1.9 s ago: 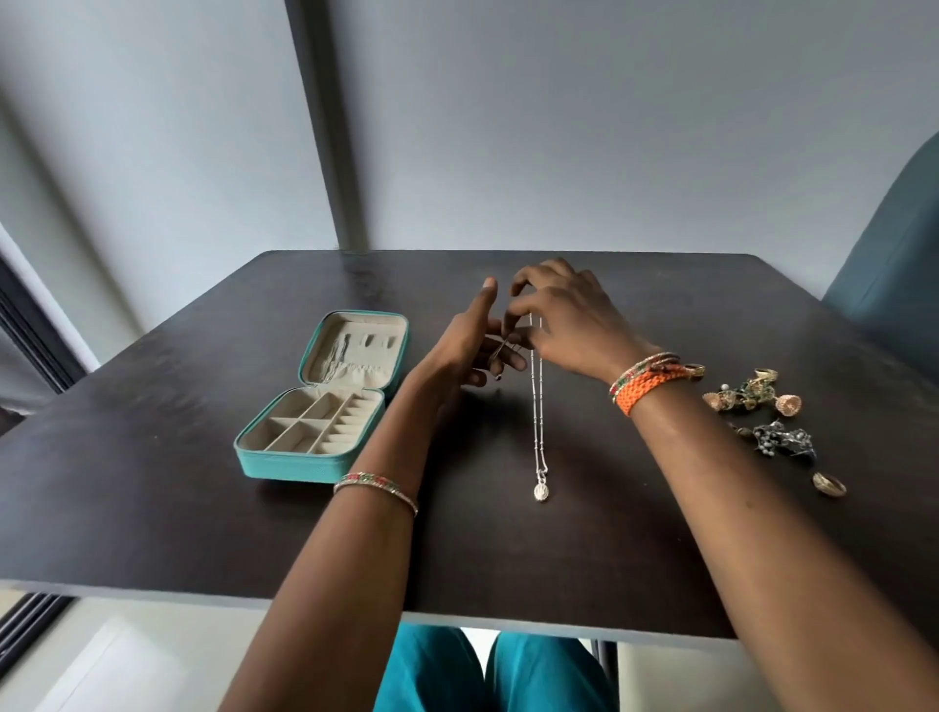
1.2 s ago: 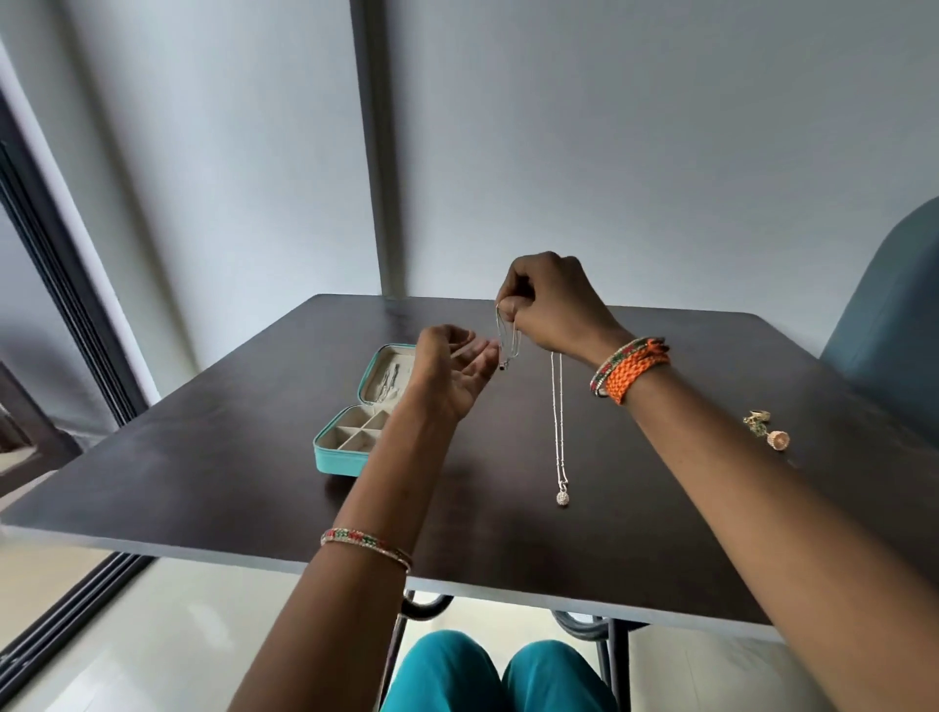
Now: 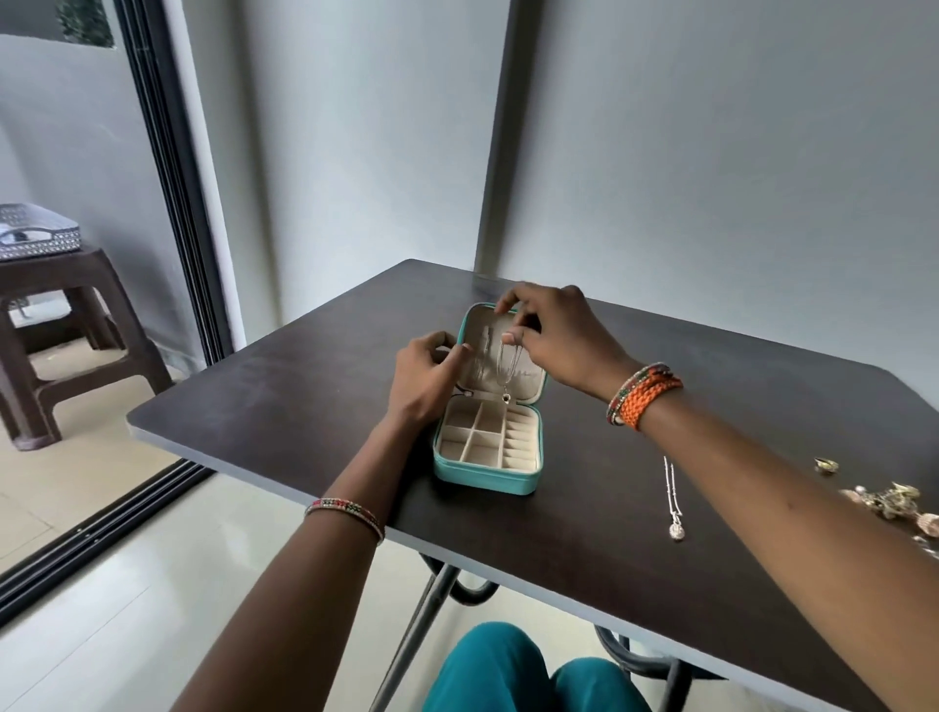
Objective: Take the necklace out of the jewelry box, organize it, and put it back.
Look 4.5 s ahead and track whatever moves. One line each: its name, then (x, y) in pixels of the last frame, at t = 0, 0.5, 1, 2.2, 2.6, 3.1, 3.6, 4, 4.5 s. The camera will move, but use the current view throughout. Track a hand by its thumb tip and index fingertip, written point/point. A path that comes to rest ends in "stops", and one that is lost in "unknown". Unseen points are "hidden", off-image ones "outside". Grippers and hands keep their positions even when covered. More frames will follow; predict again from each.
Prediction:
right hand: (509, 336)/(502, 318) (512, 329)/(505, 338) (514, 333)/(505, 335) (522, 323)/(524, 324) (536, 331)/(531, 330) (558, 345)/(535, 331) (557, 362)/(538, 345) (551, 374)/(523, 366) (547, 383)/(511, 383)

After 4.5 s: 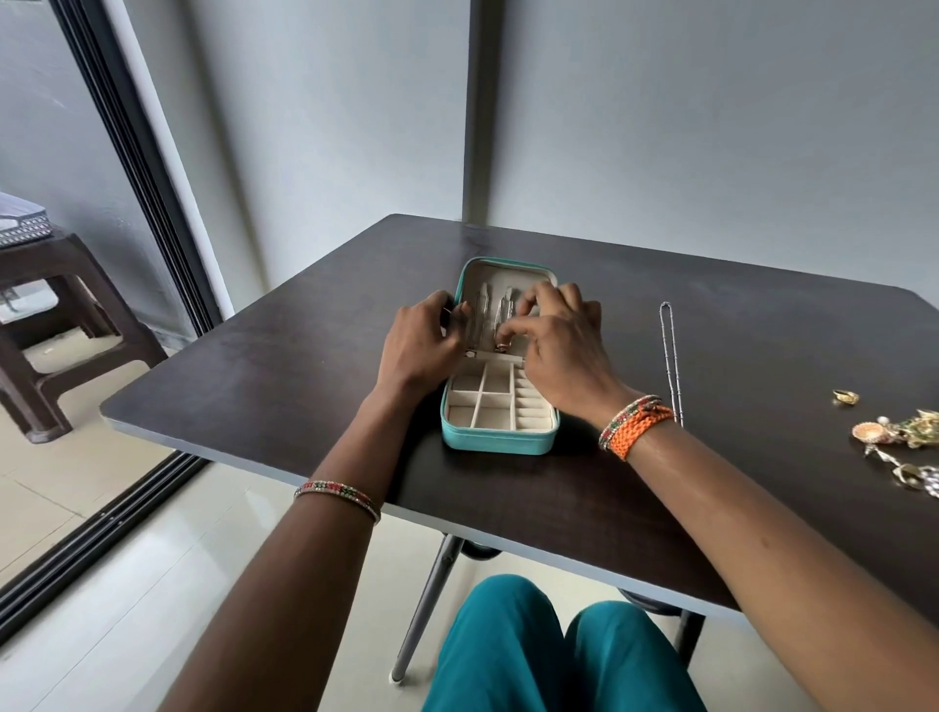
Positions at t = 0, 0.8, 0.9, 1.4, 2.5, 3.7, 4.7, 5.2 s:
silver necklace with oval pendant: (672, 374) (672, 374) (672, 374) (672, 374) (708, 386) (930, 298) (839, 367) (828, 300)
left hand: (465, 303)/(457, 325) (470, 306)/(461, 315) (473, 305)/(465, 300) (675, 271)/(701, 249) (634, 306)/(629, 294) (622, 246)/(672, 228) (705, 337)/(709, 337) (620, 291)/(633, 289)
right hand: (543, 335)/(504, 337) (605, 313)/(561, 309) (640, 310)/(593, 305) (726, 333)/(703, 328) (681, 298)/(670, 302) (885, 296)/(870, 291) (720, 287)/(696, 298) (743, 301)/(770, 286)

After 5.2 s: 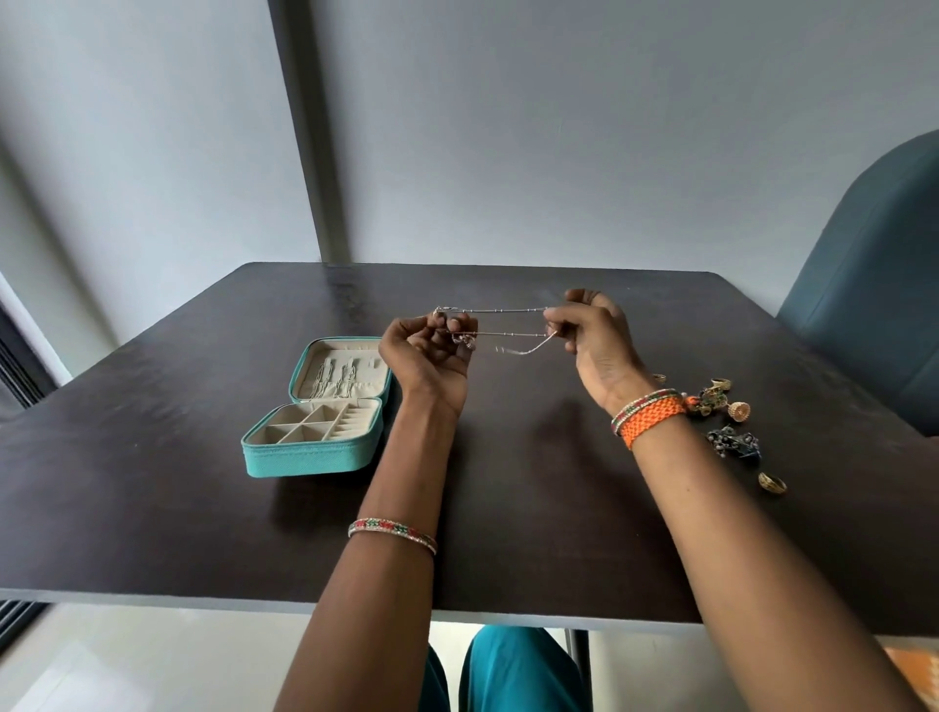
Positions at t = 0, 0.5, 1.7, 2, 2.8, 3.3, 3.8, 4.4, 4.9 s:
silver necklace with oval pendant: (503, 329) (520, 330) (526, 373) (519, 374) (521, 351) (432, 295) (378, 313) (353, 343) (356, 348)
left hand: (437, 320)/(445, 317) (469, 324)/(462, 322) (509, 309)/(536, 332) (488, 293)/(518, 309) (486, 354)/(494, 347) (422, 307)/(425, 297) (271, 344)/(270, 357) (313, 365)/(306, 386) (298, 362)/(287, 366)
right hand: (545, 313)/(566, 296) (578, 319)/(601, 302) (526, 315)/(510, 322) (527, 330)/(510, 333) (525, 316)/(517, 323) (425, 244)/(420, 250) (368, 279)/(366, 286) (350, 308)/(346, 312) (351, 310)/(349, 313)

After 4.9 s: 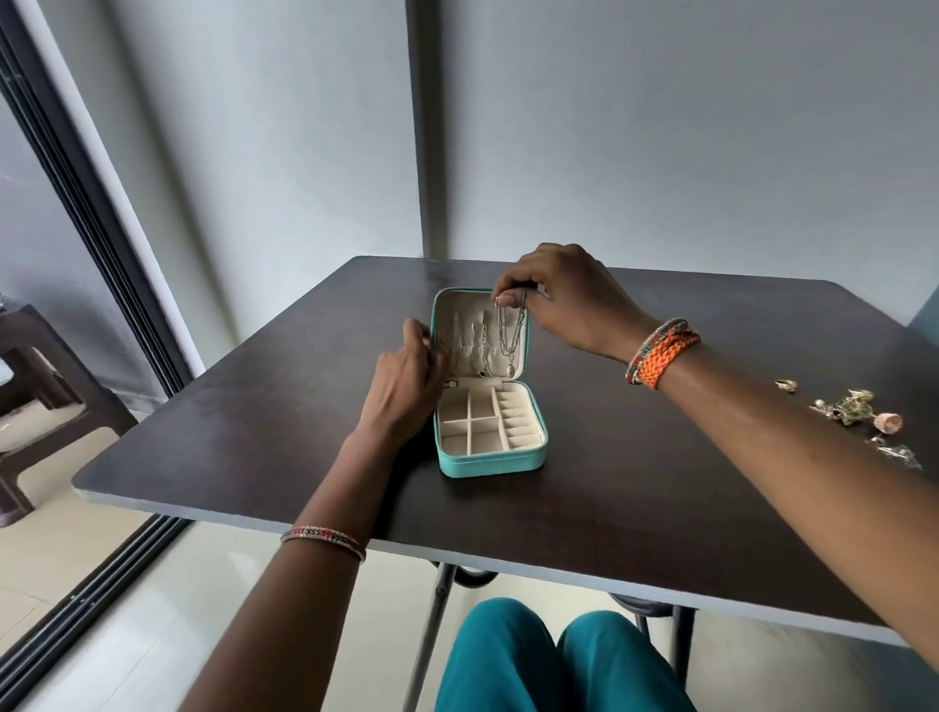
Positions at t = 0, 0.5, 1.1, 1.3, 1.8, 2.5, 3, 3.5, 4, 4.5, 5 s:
silver necklace with oval pendant: (509, 332) (517, 349) (510, 345) (508, 342) (507, 344) (512, 342) (514, 346) stops
right hand: (501, 297)/(497, 300) (505, 315)/(496, 296) (513, 316)/(512, 316) (507, 305)/(509, 314) (515, 303)/(507, 306) (509, 308)/(547, 267) (547, 315)/(555, 295) (516, 356)/(508, 351) (516, 367)/(508, 373) (531, 352)/(510, 347) (535, 356)/(523, 373)

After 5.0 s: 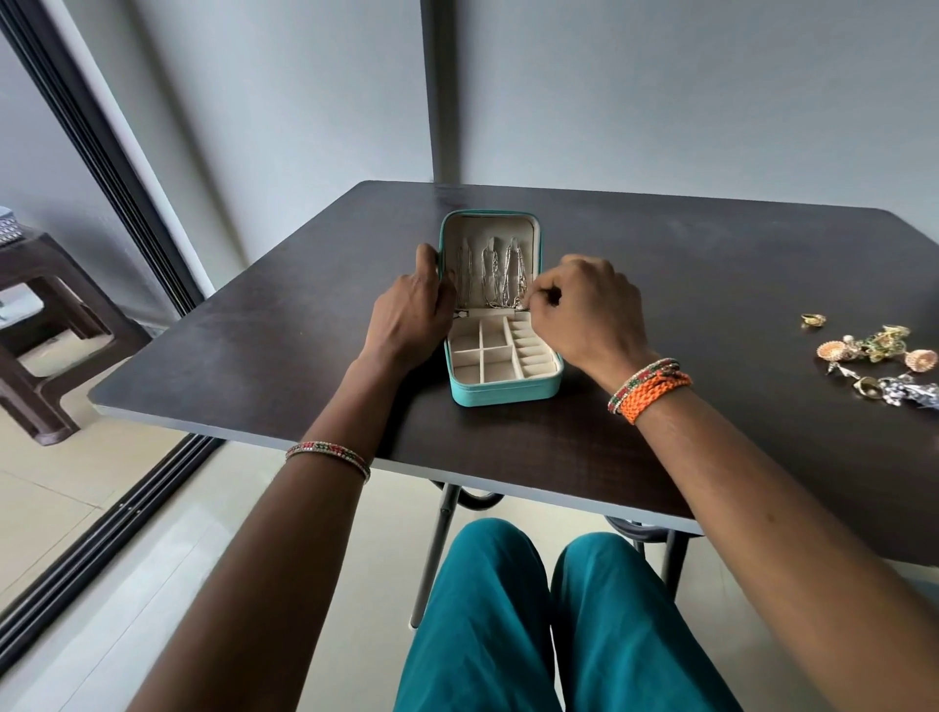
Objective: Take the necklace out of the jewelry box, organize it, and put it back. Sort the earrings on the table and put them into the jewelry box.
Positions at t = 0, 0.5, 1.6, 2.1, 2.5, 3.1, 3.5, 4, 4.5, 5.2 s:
teal jewelry box: (497, 311) (495, 312) (491, 313) (490, 311) (493, 315) (495, 317) (529, 322) (529, 319) (527, 321) (557, 301)
silver necklace with oval pendant: (516, 276) (514, 261) (511, 269) (533, 275) (551, 281) stops
left hand: (449, 276)/(435, 272) (447, 278)/(433, 274) (448, 278)/(434, 278) (453, 270)/(436, 278) (450, 271)/(436, 280) (452, 284)/(452, 281) (494, 302)/(493, 310) (487, 305)/(487, 298) (501, 294)/(493, 305) (519, 247)/(524, 223)
right hand: (542, 282)/(529, 301) (510, 284)/(500, 275) (501, 297)/(484, 288) (493, 291)/(466, 269) (486, 297)/(463, 290) (540, 287)/(531, 288) (545, 296)/(547, 300) (536, 308)/(542, 290) (551, 304)/(551, 292) (673, 288)/(652, 283)

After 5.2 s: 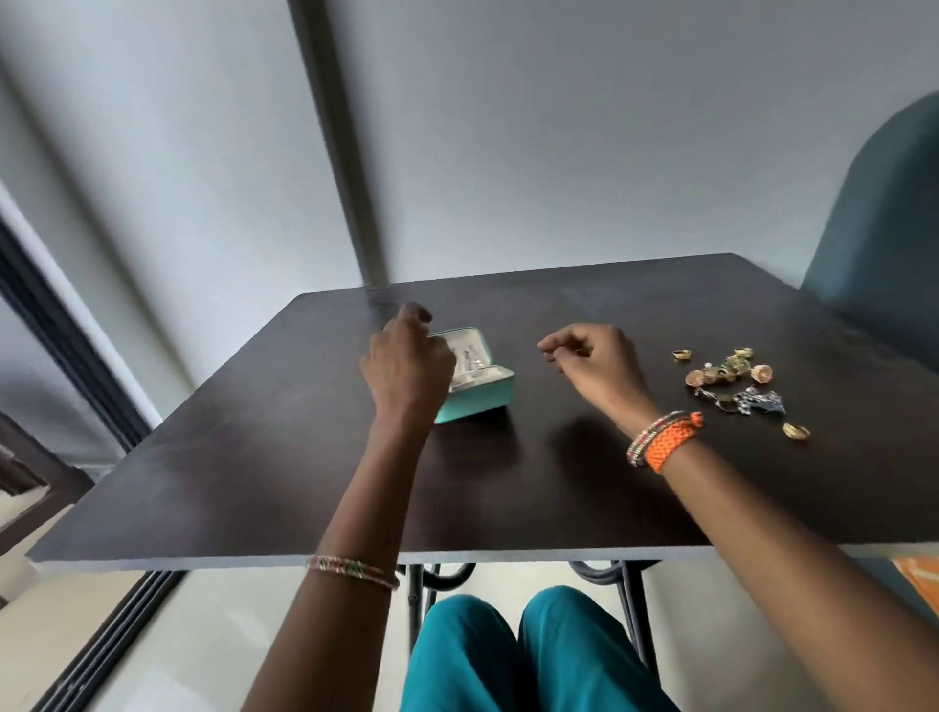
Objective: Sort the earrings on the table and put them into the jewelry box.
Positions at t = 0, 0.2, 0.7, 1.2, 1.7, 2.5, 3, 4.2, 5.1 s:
teal jewelry box: (469, 377) (469, 377) (469, 377) (469, 377) (469, 377) (469, 377) (469, 377) (490, 395) (490, 395)
gold ring: (744, 352) (744, 352) (744, 352) (744, 352) (738, 354) (610, 344) (530, 351) (516, 392) (511, 395)
peach stone gold earring: (697, 377) (695, 378) (691, 380) (662, 376) (670, 382) hidden hidden (651, 383) (651, 383)
left hand: (423, 342)/(426, 321) (565, 332)/(578, 318) (700, 396)/(677, 361) (671, 381)/(676, 365) (662, 360)/(669, 356) (599, 343)/(611, 353) (420, 354)/(411, 350) (475, 423)/(474, 402) (478, 421)/(485, 397)
right hand: (556, 352)/(539, 351) (685, 343)/(663, 344) (713, 406)/(701, 392) (781, 366)/(759, 358) (750, 361)/(740, 355) (612, 345)/(601, 363) (534, 349)/(532, 356) (516, 383)/(516, 384) (512, 393)/(517, 384)

